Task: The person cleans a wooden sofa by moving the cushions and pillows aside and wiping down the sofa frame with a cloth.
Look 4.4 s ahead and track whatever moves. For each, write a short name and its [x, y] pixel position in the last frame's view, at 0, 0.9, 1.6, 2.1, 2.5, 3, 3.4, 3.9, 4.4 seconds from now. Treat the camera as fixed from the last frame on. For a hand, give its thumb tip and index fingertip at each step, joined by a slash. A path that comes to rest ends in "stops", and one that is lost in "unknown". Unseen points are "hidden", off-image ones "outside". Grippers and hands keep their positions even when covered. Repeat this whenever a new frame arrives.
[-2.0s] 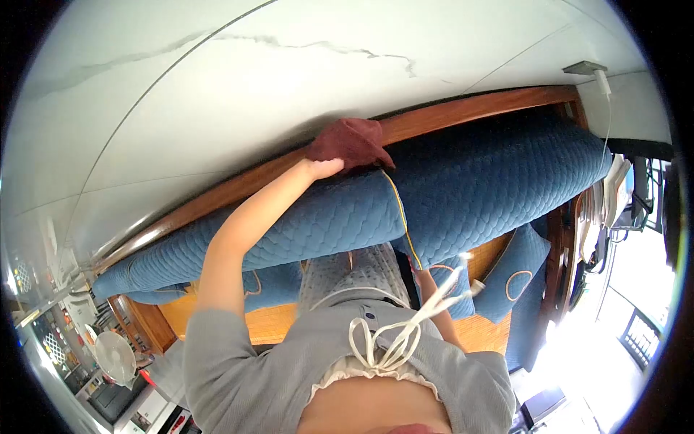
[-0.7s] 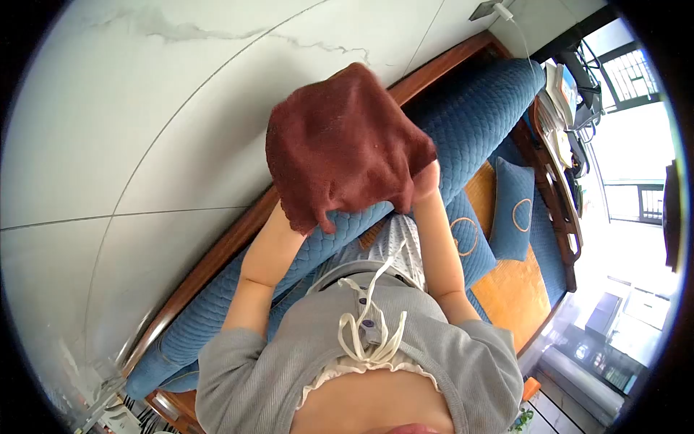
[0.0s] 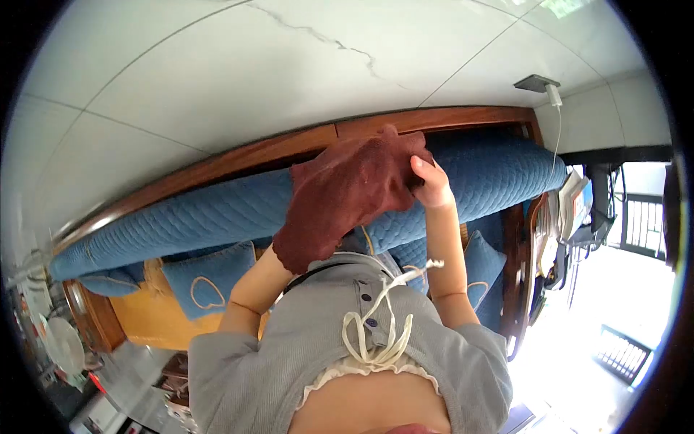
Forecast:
maroon cleaning cloth: [349, 190] [298, 166] [325, 133] [346, 140] [367, 132] [457, 124] [469, 124] [489, 122] [498, 123]
large blue quilted back cushion: [483, 179] [483, 179] [451, 168] [454, 174] [472, 182] [517, 178] [523, 163] [520, 158] [530, 158]
left hand: [381, 198]/[381, 153] [311, 158]/[313, 142] [358, 123]/[362, 105] [357, 144]/[353, 142] [384, 130]/[377, 131] [469, 124]/[462, 122] [481, 120]/[475, 120] [498, 121]/[495, 120] [508, 121]/[503, 120]
right hand: [413, 157]/[381, 136] [448, 177]/[443, 172] [450, 218]/[454, 219] [449, 220]/[453, 221] [454, 216]/[459, 220] [480, 213]/[482, 215] [499, 195]/[506, 199] [501, 192]/[507, 196] [506, 201]/[507, 198]

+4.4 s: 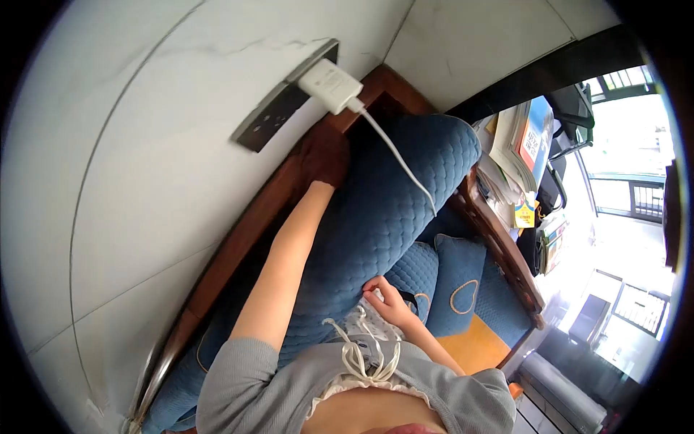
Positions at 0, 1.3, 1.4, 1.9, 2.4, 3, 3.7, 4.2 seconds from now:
maroon cleaning cloth: [324, 155] [397, 90] [395, 91] [416, 87] [441, 101] [441, 129] [522, 199] [489, 156]
large blue quilted back cushion: [369, 217] [400, 185] [397, 187] [397, 199] [432, 226] [432, 226] [449, 223] [456, 203]
left hand: [337, 139]/[331, 140] [407, 108]/[413, 93] [409, 107]/[413, 91] [435, 93]/[429, 81] [456, 113]/[454, 90] [399, 131]/[398, 110] [462, 146]/[461, 117] [459, 146]/[455, 130]
right hand: [362, 298]/[365, 289] [380, 270]/[371, 270] [383, 269]/[373, 268] [379, 265]/[371, 268] [489, 199]/[475, 181] [454, 146]/[458, 131] [511, 181]/[522, 176] [473, 147]/[479, 140]

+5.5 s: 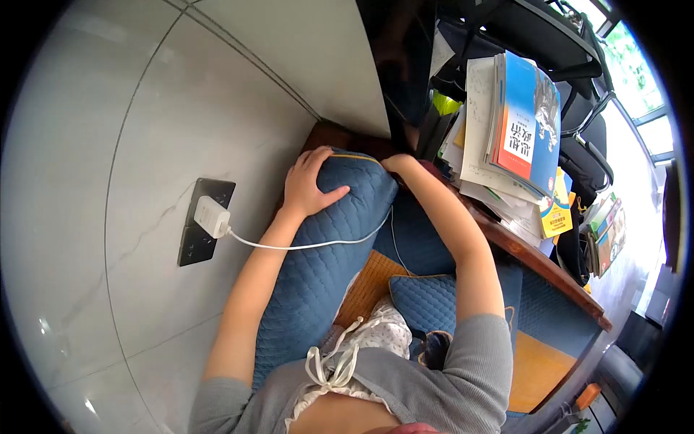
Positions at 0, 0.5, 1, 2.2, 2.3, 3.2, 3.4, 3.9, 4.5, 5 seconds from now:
maroon cleaning cloth: hidden [420, 172] [447, 210] [506, 235] [506, 235] [507, 230] [507, 227] [505, 232] [526, 241] [563, 274]
large blue quilted back cushion: [320, 260] [316, 263] [324, 269] [342, 266] [341, 266] [329, 272] [330, 268] [334, 271] [325, 282] [325, 282]
left hand: [345, 188]/[331, 151] [338, 182]/[324, 148] [341, 178]/[329, 144] [345, 178]/[337, 141] [346, 180]/[337, 143] [334, 162]/[329, 132] [337, 160]/[334, 133] [345, 168]/[339, 139] [277, 374]/[263, 367] [341, 401]/[334, 396]
right hand: [358, 151]/[349, 146] [409, 190]/[401, 183] [424, 225]/[428, 205] [493, 241]/[504, 224] [492, 241]/[501, 224] [494, 237]/[499, 221] [494, 236]/[500, 220] [491, 239]/[498, 223] [517, 252]/[523, 238] [551, 282]/[561, 268]

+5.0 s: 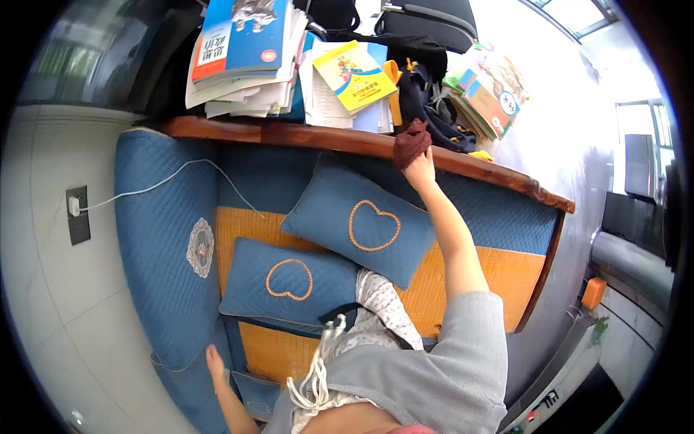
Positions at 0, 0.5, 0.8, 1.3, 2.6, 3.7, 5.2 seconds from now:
maroon cleaning cloth: [412, 143] [412, 143] [420, 147] [484, 163] [544, 194] [566, 204] [610, 271]
blue pillow with heart outline: [288, 282] [287, 279] [276, 265] [283, 258] stops
left hand: [213, 344]/[214, 343] [300, 296]/[312, 303] [268, 283]/[280, 282] [311, 363]/[314, 366] [527, 195]/[538, 177] [528, 195]/[537, 177] [520, 195]/[530, 172]
right hand: [400, 159]/[401, 137] [400, 157]/[404, 135] [410, 162]/[411, 142] [485, 183]/[484, 167] [533, 198]/[546, 183] [559, 212]/[564, 201] [609, 268]/[609, 269]

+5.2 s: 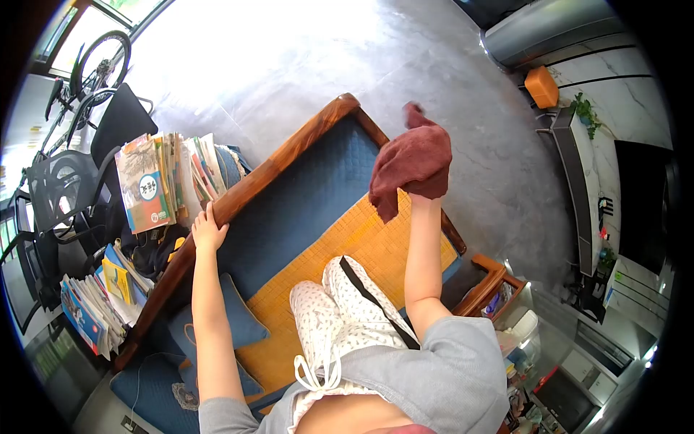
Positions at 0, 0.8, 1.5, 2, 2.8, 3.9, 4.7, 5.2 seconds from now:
maroon cleaning cloth: [412, 163] [473, 363] [441, 409] [435, 293] [399, 172] [369, 129] [444, 232] [454, 258]
left hand: [226, 227]/[208, 201] [480, 414]/[494, 359] unknown
right hand: [399, 162]/[402, 164] [446, 318]/[468, 304] [399, 376]/[383, 386] [428, 297]/[449, 289] [388, 168]/[393, 160] [351, 111]/[355, 112] [449, 220]/[446, 225] [460, 249]/[463, 248]

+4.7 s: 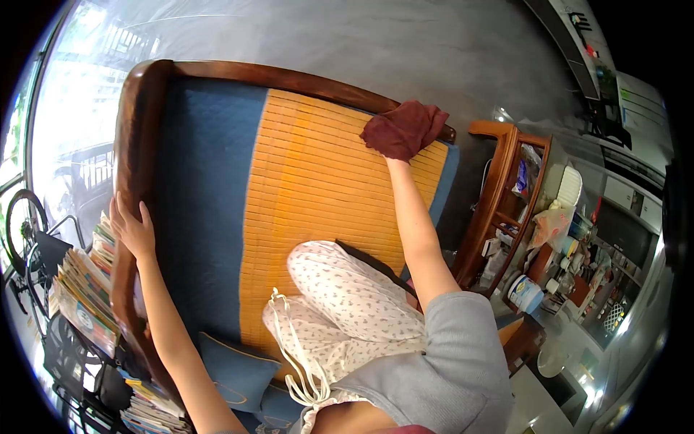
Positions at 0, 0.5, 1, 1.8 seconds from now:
maroon cleaning cloth: [404, 129] [444, 154] [521, 202] [618, 232]
left hand: [141, 202]/[120, 190] [244, 374]/[231, 372] [230, 377]/[218, 374] [347, 330]/[344, 322]
right hand: [401, 108]/[403, 116] [446, 138]/[449, 134] [521, 189]/[526, 177] [611, 234]/[616, 222]

